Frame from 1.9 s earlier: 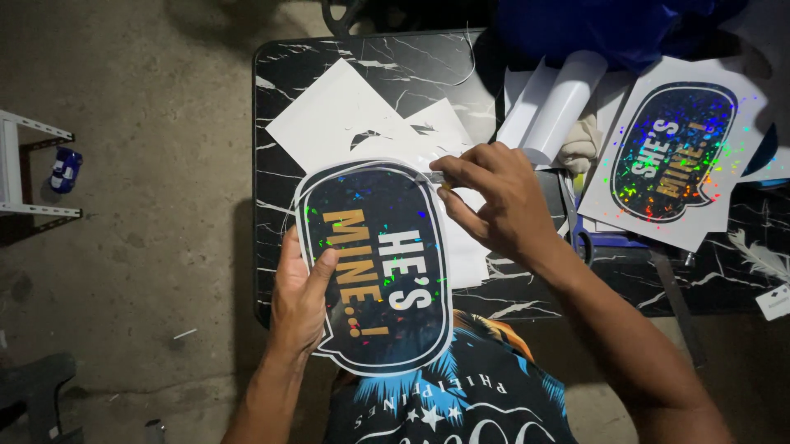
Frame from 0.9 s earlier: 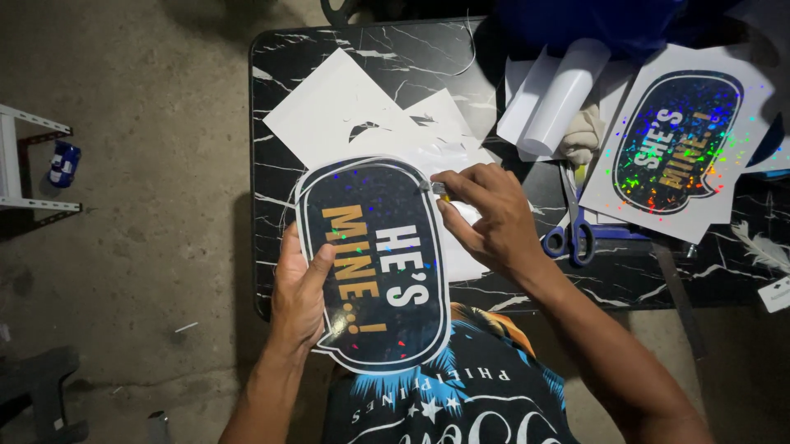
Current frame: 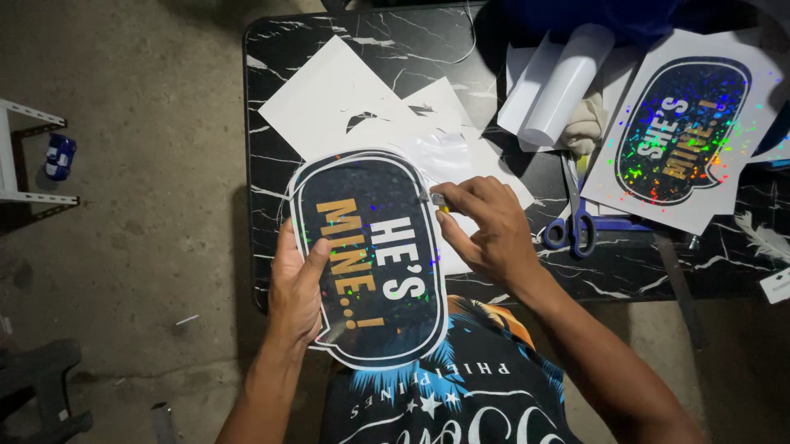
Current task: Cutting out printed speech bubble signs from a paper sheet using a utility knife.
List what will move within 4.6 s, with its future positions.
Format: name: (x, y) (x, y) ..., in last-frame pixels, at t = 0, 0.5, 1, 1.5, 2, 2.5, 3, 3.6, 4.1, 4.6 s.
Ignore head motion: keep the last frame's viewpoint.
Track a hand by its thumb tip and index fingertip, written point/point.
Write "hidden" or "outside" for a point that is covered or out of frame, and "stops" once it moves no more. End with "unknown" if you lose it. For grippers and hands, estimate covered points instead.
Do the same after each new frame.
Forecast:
"HE'S MINE..!" speech bubble sign: (368, 259) (365, 257) (364, 258) (363, 259) (362, 259) (358, 261) (355, 266) (351, 270) (350, 267) (367, 252)
yellow and black utility knife: (442, 203) (441, 214) (439, 223) (439, 230) (438, 238) (435, 250) (432, 260) (430, 272) (431, 273) (450, 221)
left hand: (326, 241)/(321, 211) (322, 240)/(317, 209) (322, 240)/(316, 213) (322, 241)/(315, 211) (319, 240)/(312, 210) (315, 242)/(311, 214) (312, 246)/(306, 220) (307, 252)/(302, 223) (305, 250)/(300, 224) (315, 263)/(310, 232)
right hand: (440, 217)/(436, 194) (439, 228)/(435, 203) (436, 237)/(434, 211) (436, 243)/(434, 217) (435, 253)/(432, 227) (434, 262)/(429, 239) (431, 275)/(425, 249) (433, 287)/(425, 261) (433, 287)/(423, 261) (456, 231)/(438, 210)

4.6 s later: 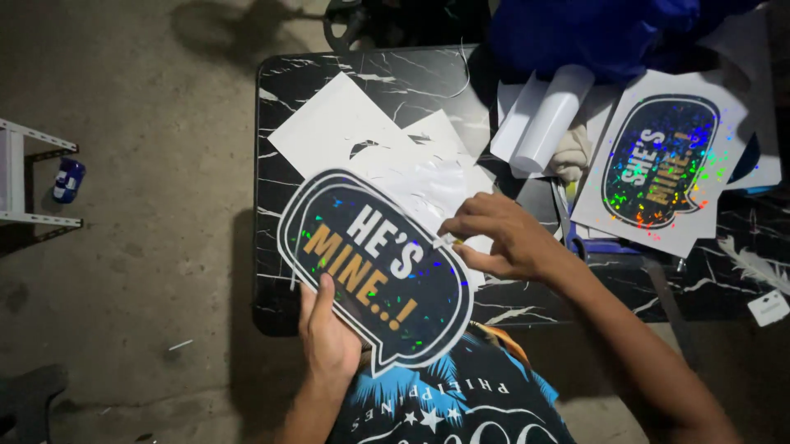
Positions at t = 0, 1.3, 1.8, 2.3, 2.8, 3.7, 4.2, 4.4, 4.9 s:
"HE'S MINE..!" speech bubble sign: (374, 269) (361, 282) (357, 285) stops
yellow and black utility knife: (454, 241) (439, 245) (434, 246) (435, 248) (435, 249) (432, 247) (436, 251) stops
left hand: (325, 277)/(320, 249) (339, 199)/(334, 199) (336, 204)/(329, 206) (335, 205)/(330, 208) stops
right hand: (460, 250)/(443, 229) (446, 258)/(428, 241) (443, 258)/(426, 241) (444, 260)/(427, 243) (447, 260)/(428, 244) (444, 258)/(423, 240) (446, 260)/(428, 243) (447, 261)/(430, 246) (448, 262)/(433, 248)

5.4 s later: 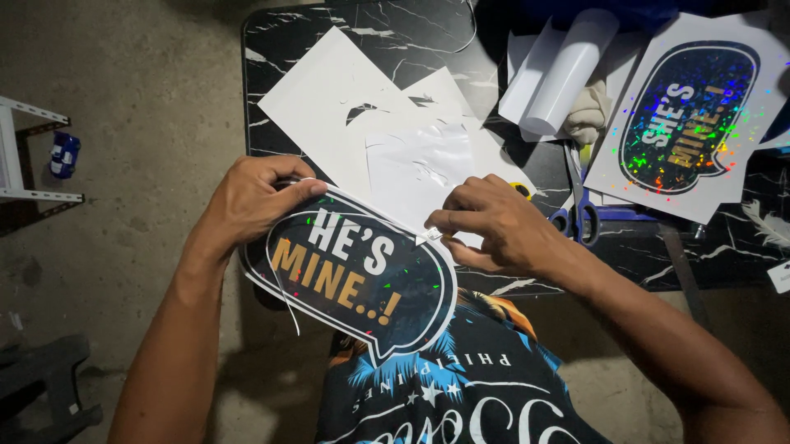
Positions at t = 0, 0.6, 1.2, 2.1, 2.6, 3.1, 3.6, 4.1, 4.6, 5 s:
"HE'S MINE..!" speech bubble sign: (349, 269) (348, 269) (348, 270) (315, 255) (335, 177) (362, 240) (330, 261) (334, 290) stops
yellow and black utility knife: (438, 233) (443, 237) (447, 244) (513, 194) (488, 194) (502, 223) (490, 224) (478, 217) (439, 215) (437, 215)
left hand: (320, 186)/(314, 194) (317, 186)/(311, 193) (315, 190)/(309, 198) (279, 180)/(276, 188) (331, 166)/(295, 175) (295, 172)/(290, 176) (346, 193)/(322, 177) (385, 224)/(363, 219) (395, 233)/(374, 225) (394, 232)/(373, 226)
right hand: (451, 243)/(432, 227) (455, 248)/(438, 229) (460, 255)/(443, 236) (505, 200)/(499, 188) (481, 203)/(487, 188) (471, 234)/(468, 207) (453, 237)/(444, 223) (481, 227)/(456, 202) (454, 217)/(423, 206) (455, 216)/(425, 206)

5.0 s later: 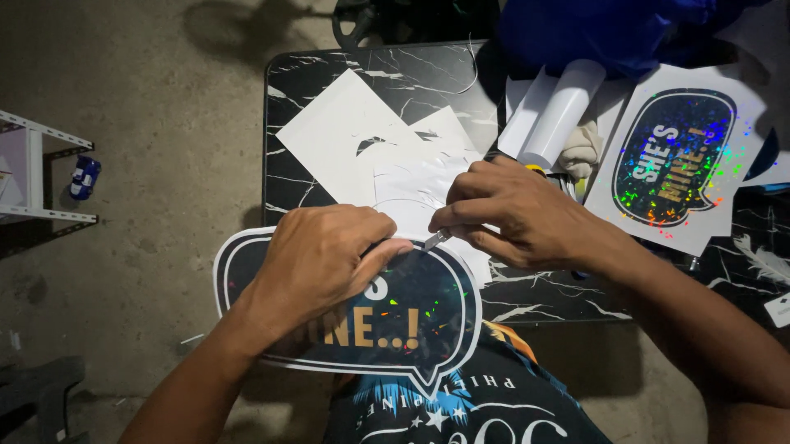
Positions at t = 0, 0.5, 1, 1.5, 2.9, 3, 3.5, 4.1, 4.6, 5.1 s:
"HE'S MINE..!" speech bubble sign: (348, 302) (349, 301) (347, 303) (346, 304) (343, 308) (343, 308) (339, 311) (338, 315) (339, 300) (346, 341)
yellow and black utility knife: (446, 234) (448, 237) (448, 240) (448, 245) (449, 252) (449, 252) (448, 256) (448, 266) (440, 232) (435, 262)
left hand: (405, 248)/(386, 243) (406, 249)/(385, 245) (403, 251)/(381, 247) (399, 250)/(380, 246) (389, 250)/(369, 248) (388, 250)/(368, 248) (383, 250)/(364, 245) (377, 251)/(364, 250) (363, 228)/(346, 227) (358, 266)/(349, 261)
right hand: (462, 236)/(434, 226) (466, 238)/(438, 230) (465, 240)/(441, 235) (464, 243)/(443, 238) (463, 251)/(440, 246) (462, 250)/(441, 247) (465, 262)/(443, 249) (460, 269)/(439, 258) (456, 235)/(435, 223) (447, 260)/(431, 255)

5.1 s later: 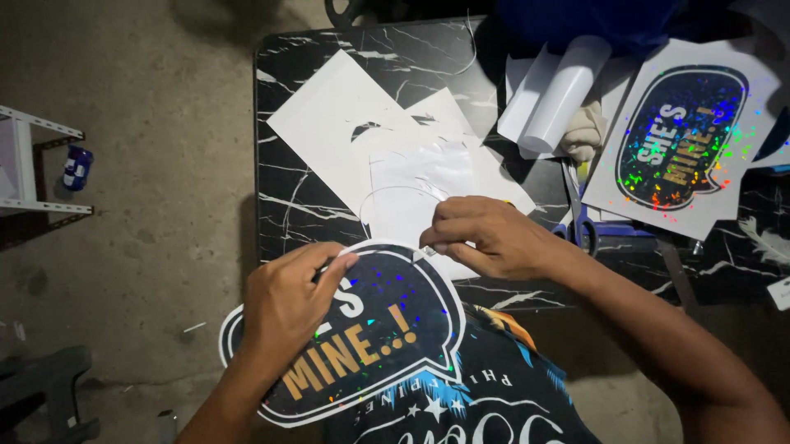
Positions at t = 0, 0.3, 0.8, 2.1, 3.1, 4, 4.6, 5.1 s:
yellow and black utility knife: (431, 250) (432, 254) (433, 256) (442, 267) (450, 282) (456, 294) (462, 305) (457, 306)
left hand: (351, 257)/(342, 251) (350, 264)/(340, 256) (348, 263)/(339, 259) (346, 261)/(335, 259) (341, 262)/(331, 258) (337, 262)/(330, 258) (335, 262)/(325, 258) (331, 265)/(322, 256)
right hand: (443, 248)/(426, 243) (443, 253)/(426, 248) (445, 253)/(429, 250) (456, 265)/(437, 259) (473, 287)/(446, 272) (473, 299)/(451, 284) (477, 309)/(459, 295) (469, 311)/(451, 295)

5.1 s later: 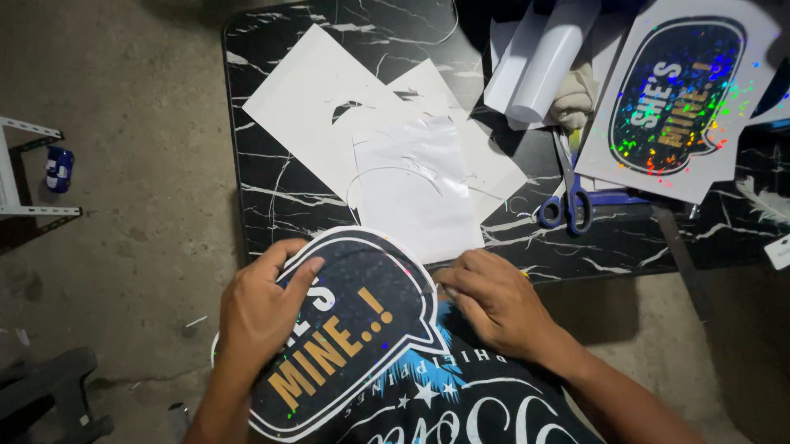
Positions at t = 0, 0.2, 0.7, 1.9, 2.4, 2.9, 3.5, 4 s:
"HE'S MINE..!" speech bubble sign: (326, 333) (333, 319) (333, 329) (334, 327) (334, 327) (336, 329) (339, 240) (454, 253)
yellow and black utility knife: (444, 290) (433, 264) (435, 274) (436, 286) (437, 294) (437, 288) (479, 228) (533, 187)
left hand: (312, 256)/(303, 247) (311, 251)/(307, 232) (314, 259)/(309, 234) (310, 258)/(309, 237) (308, 256)/(306, 236) (308, 259)/(304, 237) (276, 219)/(273, 210) (392, 314)/(401, 267)
right hand: (457, 294)/(438, 279) (454, 269)/(433, 256) (451, 280)/(432, 265) (446, 291)/(429, 277) (450, 300)/(427, 281) (448, 292)/(432, 284) (453, 243)/(451, 210) (504, 205)/(493, 180)

